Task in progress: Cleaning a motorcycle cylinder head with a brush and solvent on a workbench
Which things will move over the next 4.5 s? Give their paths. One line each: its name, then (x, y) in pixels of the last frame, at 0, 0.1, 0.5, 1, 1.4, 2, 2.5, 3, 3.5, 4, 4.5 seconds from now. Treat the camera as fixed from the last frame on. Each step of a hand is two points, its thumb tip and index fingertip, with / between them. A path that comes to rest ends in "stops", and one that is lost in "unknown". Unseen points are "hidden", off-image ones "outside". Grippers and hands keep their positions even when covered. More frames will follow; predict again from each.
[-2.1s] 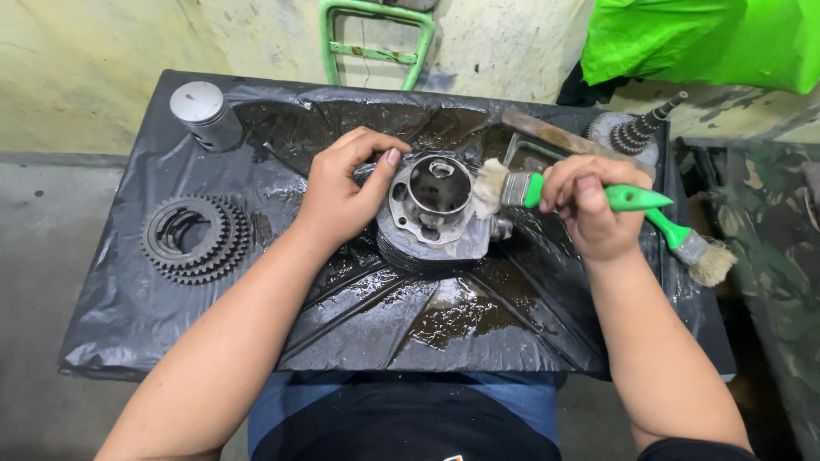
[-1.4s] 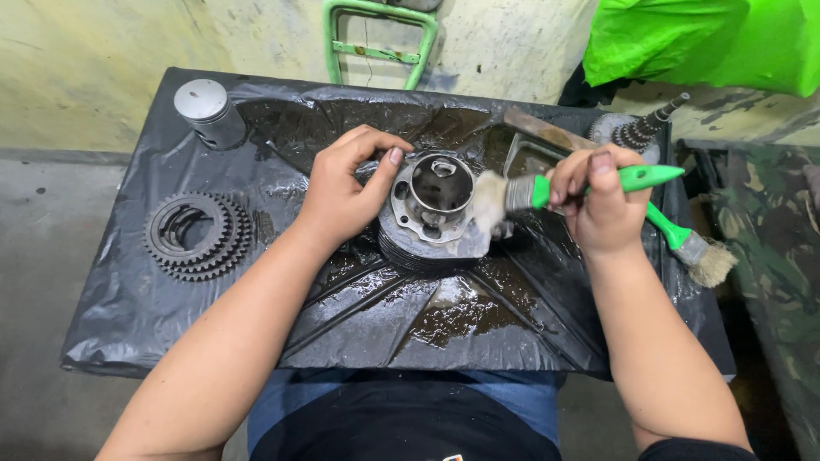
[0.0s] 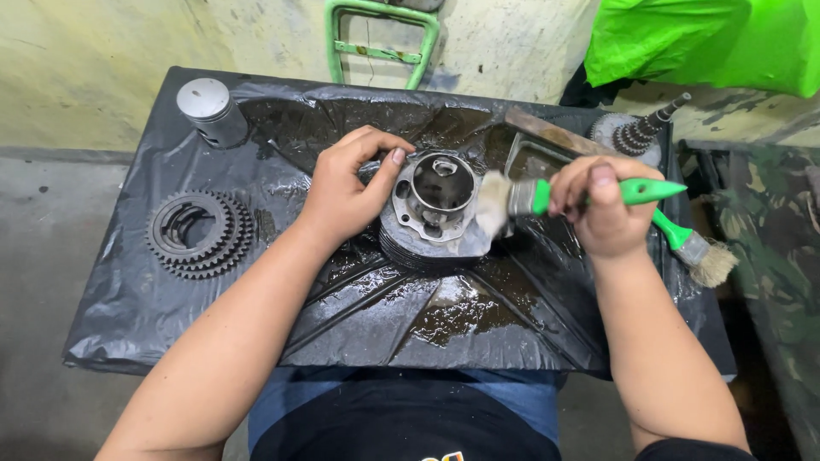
green-handled paintbrush: (574, 196) (565, 194) (573, 205) (520, 214) (570, 195) (573, 183) (539, 169) (552, 181) (556, 156) (571, 174) (573, 167)
left hand: (399, 148)/(411, 147) (399, 148)/(411, 148) (399, 149)/(411, 147) (399, 149)/(410, 147) (399, 148)/(411, 146) (400, 149)/(411, 148) (399, 150)/(410, 151) (396, 146)/(407, 145) (395, 146)/(407, 144) (414, 180)/(422, 144) (423, 216)/(434, 148)
right hand: (595, 163)/(573, 210) (570, 173)/(559, 211) (640, 183)/(573, 216) (545, 204)/(528, 216) (607, 166)/(578, 187) (602, 152)/(577, 173) (553, 178)/(541, 180) (576, 184)/(557, 191) (594, 153)/(572, 157) (637, 134)/(589, 163) (659, 131)/(593, 151)

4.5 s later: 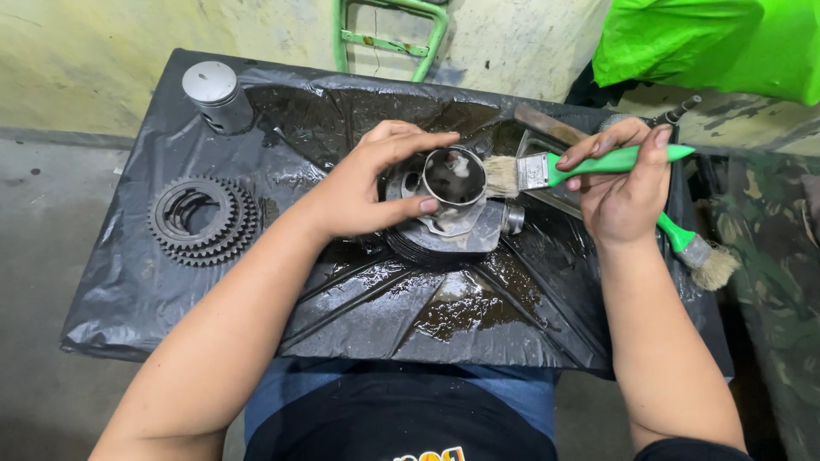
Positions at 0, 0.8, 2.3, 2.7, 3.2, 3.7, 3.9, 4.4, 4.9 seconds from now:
green-handled paintbrush: (584, 165) (591, 159) (575, 201) (577, 203) (576, 204) (585, 192) (582, 190) (589, 192) (587, 184)
finned metal motorcycle cylinder: (447, 206) (449, 199) (449, 195) stops
left hand: (434, 210)/(447, 141) (472, 217)/(442, 154) (441, 197)/(441, 137) (444, 200)/(449, 135) (449, 210)/(462, 131) (453, 211)/(466, 135) (461, 218)/(472, 135) (481, 205)/(466, 139) (461, 175)/(455, 132)
right hand: (673, 132)/(604, 150) (664, 142)/(610, 151) (612, 174)/(574, 203) (610, 180)/(574, 204) (608, 181)/(574, 209) (612, 169)/(582, 192) (618, 164)/(581, 193) (617, 175)/(585, 190) (607, 163)/(579, 181)

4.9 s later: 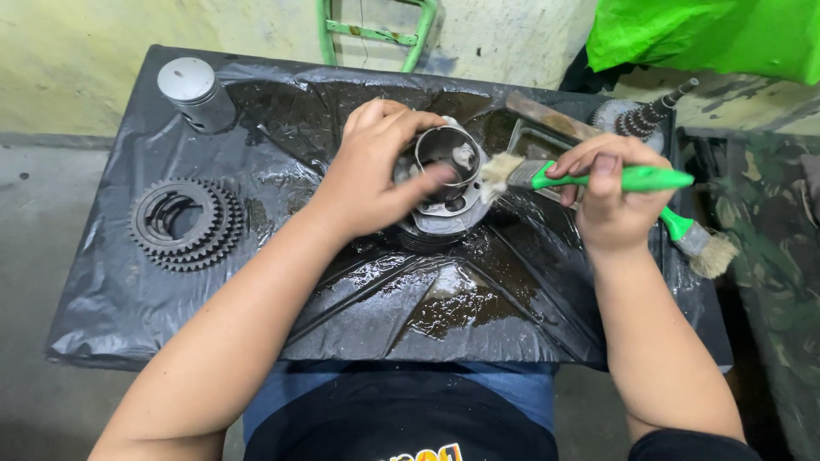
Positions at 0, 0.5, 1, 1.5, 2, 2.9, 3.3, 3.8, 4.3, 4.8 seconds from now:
green-handled paintbrush: (579, 175) (506, 230) (559, 205) (558, 153) (583, 164) (579, 175) (580, 185) (558, 218) (438, 202) (374, 173)
finned metal motorcycle cylinder: (438, 186) (434, 184) (432, 186) (433, 185) (433, 185) (433, 184) (433, 184) (432, 182) (415, 186) (415, 186)
left hand: (447, 171)/(442, 124) (356, 119)/(409, 117) (363, 121)/(404, 123) (372, 127)/(407, 130) (378, 129)/(406, 130) (398, 147)/(412, 138) (405, 150)/(415, 139) (369, 125)/(402, 117) (334, 119)/(389, 105) (277, 100)/(323, 84)
right hand: (599, 153)/(571, 171) (524, 243)/(499, 241) (593, 186)/(557, 210) (587, 141)/(558, 154) (630, 131)/(586, 164) (617, 141)/(584, 179) (617, 147)/(584, 186) (584, 208)/(556, 223) (426, 199)/(410, 206) (343, 167)/(375, 184)

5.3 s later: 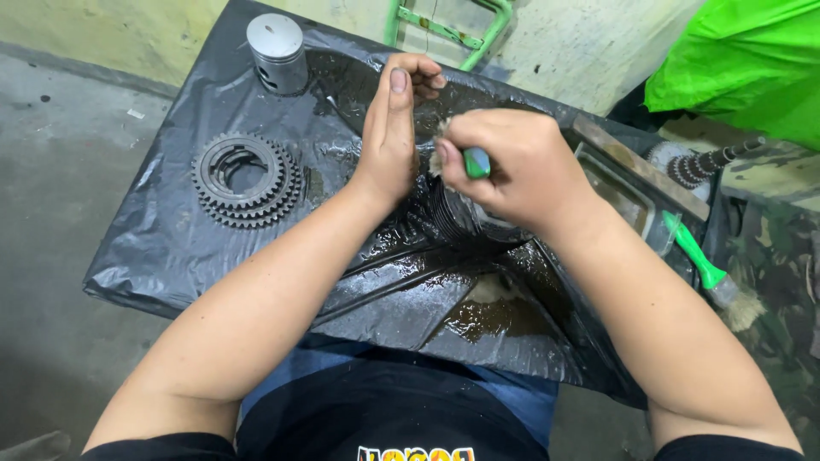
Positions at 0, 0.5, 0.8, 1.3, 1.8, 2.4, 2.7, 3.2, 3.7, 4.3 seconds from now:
green-handled paintbrush: (469, 159) (473, 169) (488, 204) (606, 244) (659, 222) (646, 203) (638, 182) (643, 180) (645, 186) (627, 161)
finned metal motorcycle cylinder: (482, 199) (482, 199) (482, 199) (482, 199) (482, 199) (510, 189) stops
left hand: (398, 76)/(437, 77) (403, 80)/(443, 77) (404, 79)/(443, 78) (409, 80)/(447, 73) (423, 78)/(456, 74) (480, 120)/(489, 116) (475, 115)/(487, 111) (476, 114)/(489, 110) (476, 115)/(486, 105) (471, 114)/(481, 96)
right hand: (440, 147)/(448, 158) (439, 157)/(461, 178) (459, 194)/(487, 214) (635, 233)/(607, 255) (710, 199)/(658, 224) (699, 181)/(642, 207) (683, 164)/(633, 184) (697, 151)/(647, 177) (699, 162)/(646, 189) (677, 163)/(631, 167)

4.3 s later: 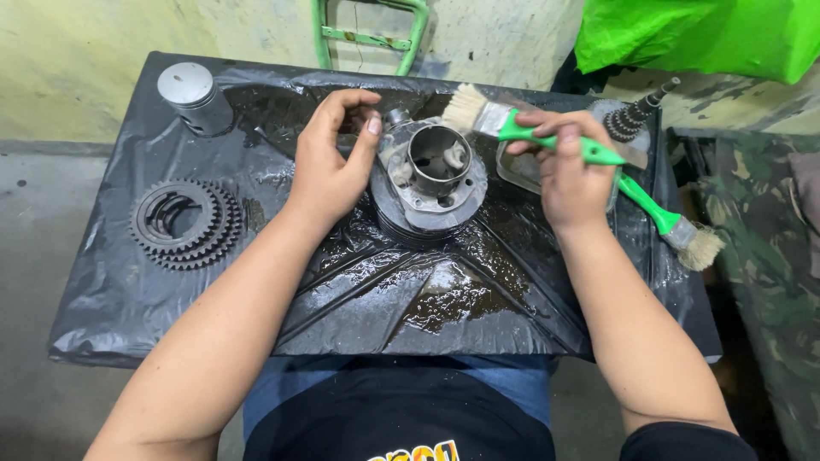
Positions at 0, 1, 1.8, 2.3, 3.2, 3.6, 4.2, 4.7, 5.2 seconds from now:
green-handled paintbrush: (533, 131) (539, 133) (534, 148) (572, 140) (524, 137) (552, 169) (530, 163) (558, 179) (569, 152)
right hand: (575, 123)/(541, 136) (592, 115)/(551, 132) (584, 122)/(545, 151) (637, 113)/(590, 135) (580, 121)/(531, 120) (599, 135)/(554, 168) (569, 159)/(530, 165) (615, 156)/(564, 175) (637, 128)/(588, 150)

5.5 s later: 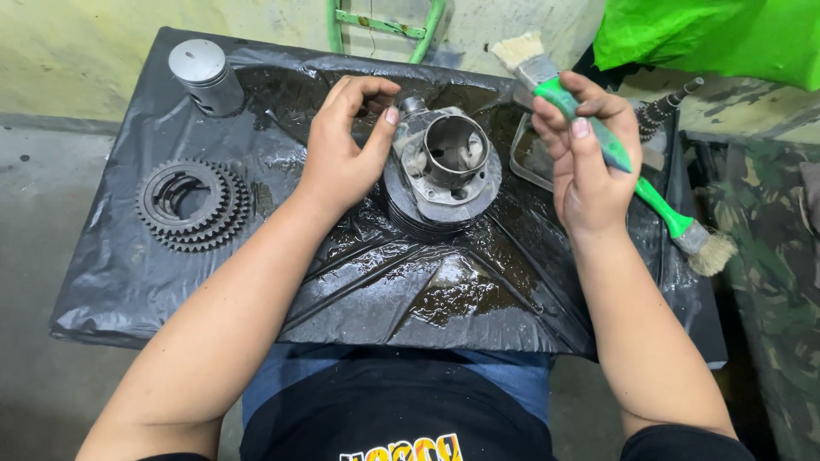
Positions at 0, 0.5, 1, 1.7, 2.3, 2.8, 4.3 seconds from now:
green-handled paintbrush: (564, 102) (548, 145) (568, 174) (584, 181) (542, 170) (592, 159) (587, 162)
right hand: (577, 123)/(585, 113) (610, 154)/(550, 131) (645, 170)/(552, 182) (679, 188)/(576, 186) (562, 195)/(527, 200) (659, 146)/(601, 176) (670, 124)/(607, 157)

